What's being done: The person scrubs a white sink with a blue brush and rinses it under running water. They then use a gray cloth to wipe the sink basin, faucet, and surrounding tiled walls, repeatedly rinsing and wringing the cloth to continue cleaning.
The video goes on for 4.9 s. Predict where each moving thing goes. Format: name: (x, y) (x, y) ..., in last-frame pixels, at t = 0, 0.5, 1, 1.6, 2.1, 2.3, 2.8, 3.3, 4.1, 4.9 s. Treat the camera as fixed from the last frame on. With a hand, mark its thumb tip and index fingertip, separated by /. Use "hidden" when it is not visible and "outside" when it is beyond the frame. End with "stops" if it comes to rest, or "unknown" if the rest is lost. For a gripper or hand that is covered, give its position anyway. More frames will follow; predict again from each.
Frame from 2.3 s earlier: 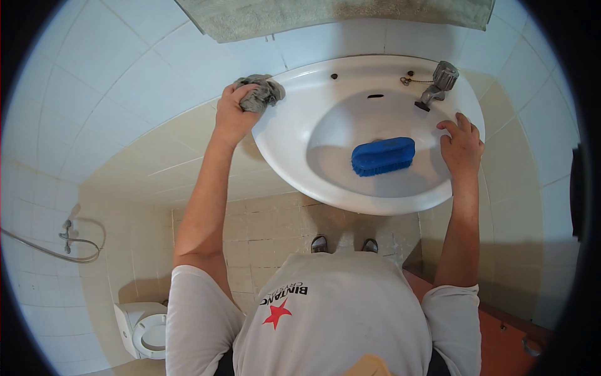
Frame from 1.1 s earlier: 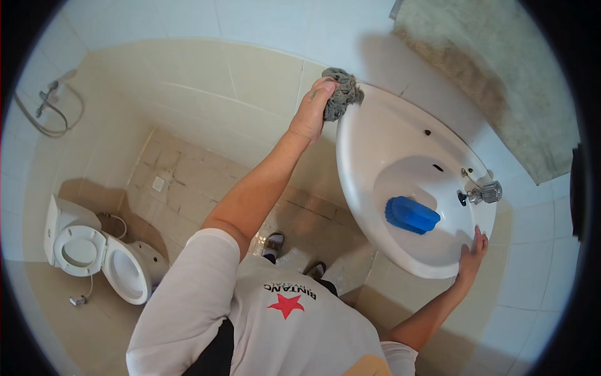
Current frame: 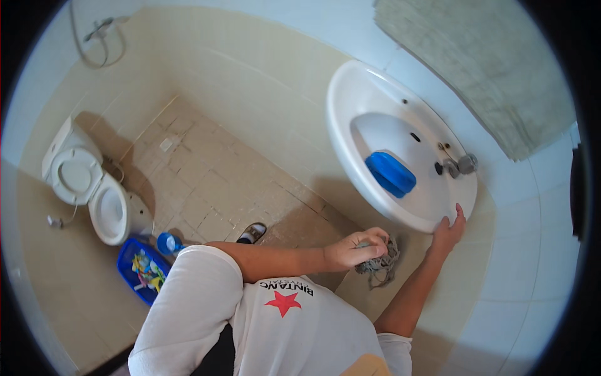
gray cloth: (378, 259) (389, 210) (428, 232) (473, 187) (434, 224) (374, 201) (375, 216) (474, 197) (440, 225) (293, 138)
left hand: (378, 243)/(382, 246) (380, 171)/(396, 146) (348, 152)/(355, 146) (349, 150)/(354, 145) (361, 150)/(362, 153) (364, 149)/(365, 153) (357, 151)/(361, 154) (346, 147)/(354, 150) (361, 154)/(368, 153) (278, 119)/(304, 123)
right hand: (449, 219)/(456, 205) (366, 210)/(382, 205) (427, 233)/(441, 236) (476, 187)/(478, 181) (430, 223)/(441, 230) (369, 195)/(383, 214) (382, 222)/(388, 217) (479, 197)/(479, 189) (439, 224)/(447, 230) (423, 196)/(445, 192)

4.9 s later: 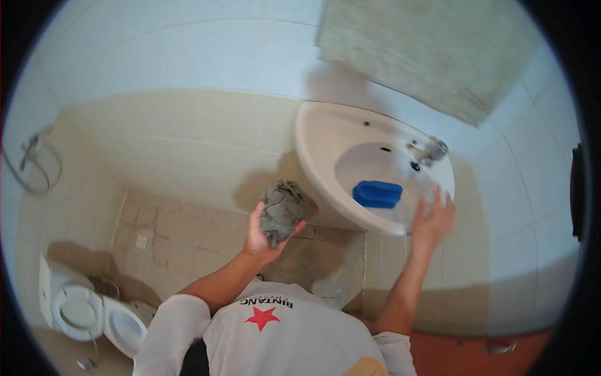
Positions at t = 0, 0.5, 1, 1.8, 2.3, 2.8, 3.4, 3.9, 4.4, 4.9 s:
gray cloth: (283, 211) (294, 147) (295, 148) (284, 156) (353, 230) (286, 139) (315, 150) (332, 164) (332, 136) (322, 162)
left hand: (261, 200)/(284, 190) (292, 142)/(288, 134) (302, 155)/(299, 145) (280, 141)/(297, 136) (332, 204)/(353, 202) (294, 141)/(288, 133) (340, 187)/(342, 183) (325, 162)/(325, 162) (333, 144)/(337, 139) (312, 162)/(315, 156)
right hand: (412, 198)/(429, 185) (424, 205)/(425, 202) (424, 202)/(423, 200) (424, 202)/(421, 199) (426, 203)/(422, 198) (427, 209)/(423, 203) (426, 208)/(423, 200) (424, 212)/(420, 203) (423, 210)/(418, 204) (423, 216)/(420, 207)

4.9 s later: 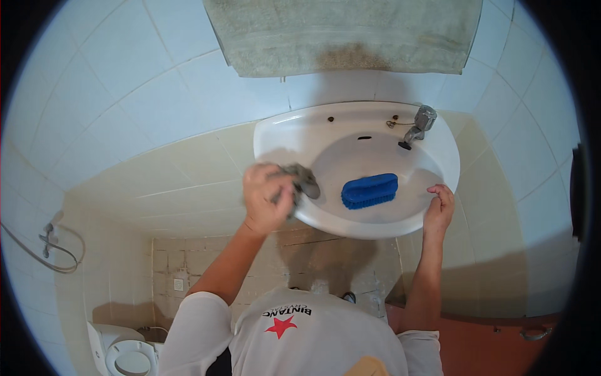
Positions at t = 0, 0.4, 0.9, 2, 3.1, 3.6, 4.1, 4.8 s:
gray cloth: (298, 181) (289, 128) (359, 102) (330, 204) (425, 194) (437, 120) (445, 204) (428, 189)
left hand: (288, 184)/(288, 178) (294, 128)/(298, 122) (392, 127)/(393, 125) (331, 215)/(328, 214) (328, 202)/(328, 193) (322, 199)/(321, 192) (299, 194)/(299, 192) (294, 196)/(293, 199)
right hand: (436, 201)/(430, 191) (436, 204)/(430, 193) (436, 201)/(430, 195) (424, 199)/(434, 187) (412, 203)/(425, 188) (438, 126)/(441, 113) (437, 205)/(456, 193) (431, 191)/(411, 178)

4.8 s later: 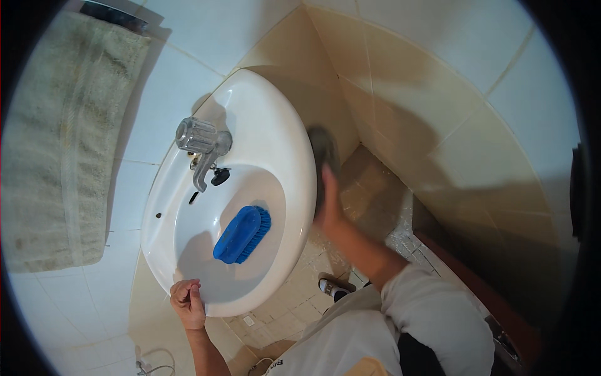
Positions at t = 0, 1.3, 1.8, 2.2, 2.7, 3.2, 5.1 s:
gray cloth: (323, 160) (271, 60) (314, 214) (280, 71) (300, 122) (302, 176) (211, 254)
left hand: (193, 285)/(197, 284) (197, 279)/(197, 276) (198, 284)/(199, 281) (197, 279)/(198, 276) (197, 278)/(198, 275) (192, 277)/(192, 271) (190, 251)/(194, 230)
right hand: (324, 166)/(294, 161) (260, 65)/(265, 54) (287, 235)/(309, 200) (270, 90)/(279, 68) (285, 154)/(306, 112) (293, 199)/(294, 174) (299, 173)/(306, 158)

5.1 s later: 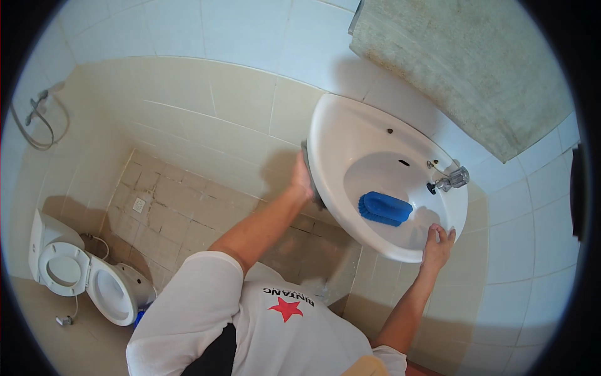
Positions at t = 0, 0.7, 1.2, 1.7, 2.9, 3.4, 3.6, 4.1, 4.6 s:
gray cloth: (309, 169) (324, 202) (318, 106) (318, 151) (376, 145) (378, 139) (352, 118) (444, 148) (348, 115)
left hand: (305, 145)/(325, 144) (339, 208)/(312, 182) (321, 112)/(324, 105) (328, 176)/(336, 169) (329, 122)/(343, 116) (337, 110)/(346, 104) (335, 103)/(342, 96) (335, 106)/(342, 97) (331, 91)/(333, 80)
right hand: (433, 228)/(435, 227) (434, 229)/(433, 224) (434, 233)/(434, 228) (430, 231)/(434, 224) (373, 161)/(376, 149) (368, 152)/(371, 143) (343, 134)/(342, 123) (430, 150)/(435, 150) (331, 121)/(333, 117)

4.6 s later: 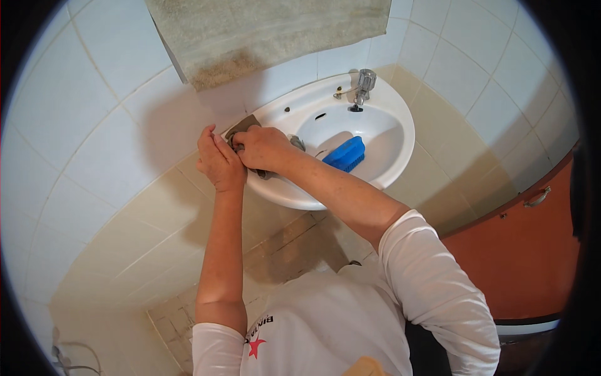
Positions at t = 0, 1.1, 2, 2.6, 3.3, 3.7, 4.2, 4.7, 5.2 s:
gray cloth: (246, 136) (375, 78) (397, 87) (416, 95) (361, 79) (347, 73) (361, 80) (358, 87) (361, 87)
left hand: (217, 136)/(209, 126) (233, 160)/(217, 139) (217, 160)/(204, 140) (227, 163)/(213, 141) (240, 155)/(225, 134) (239, 159)/(225, 139) (239, 155)/(226, 136) stops
right hand: (241, 154)/(238, 149) (376, 81)/(372, 73) (389, 141)/(379, 136) (403, 107)/(407, 98) (358, 54)/(353, 57) (343, 78)/(347, 75) (367, 60)/(360, 63) (334, 73)/(336, 73) (348, 68)/(347, 66)

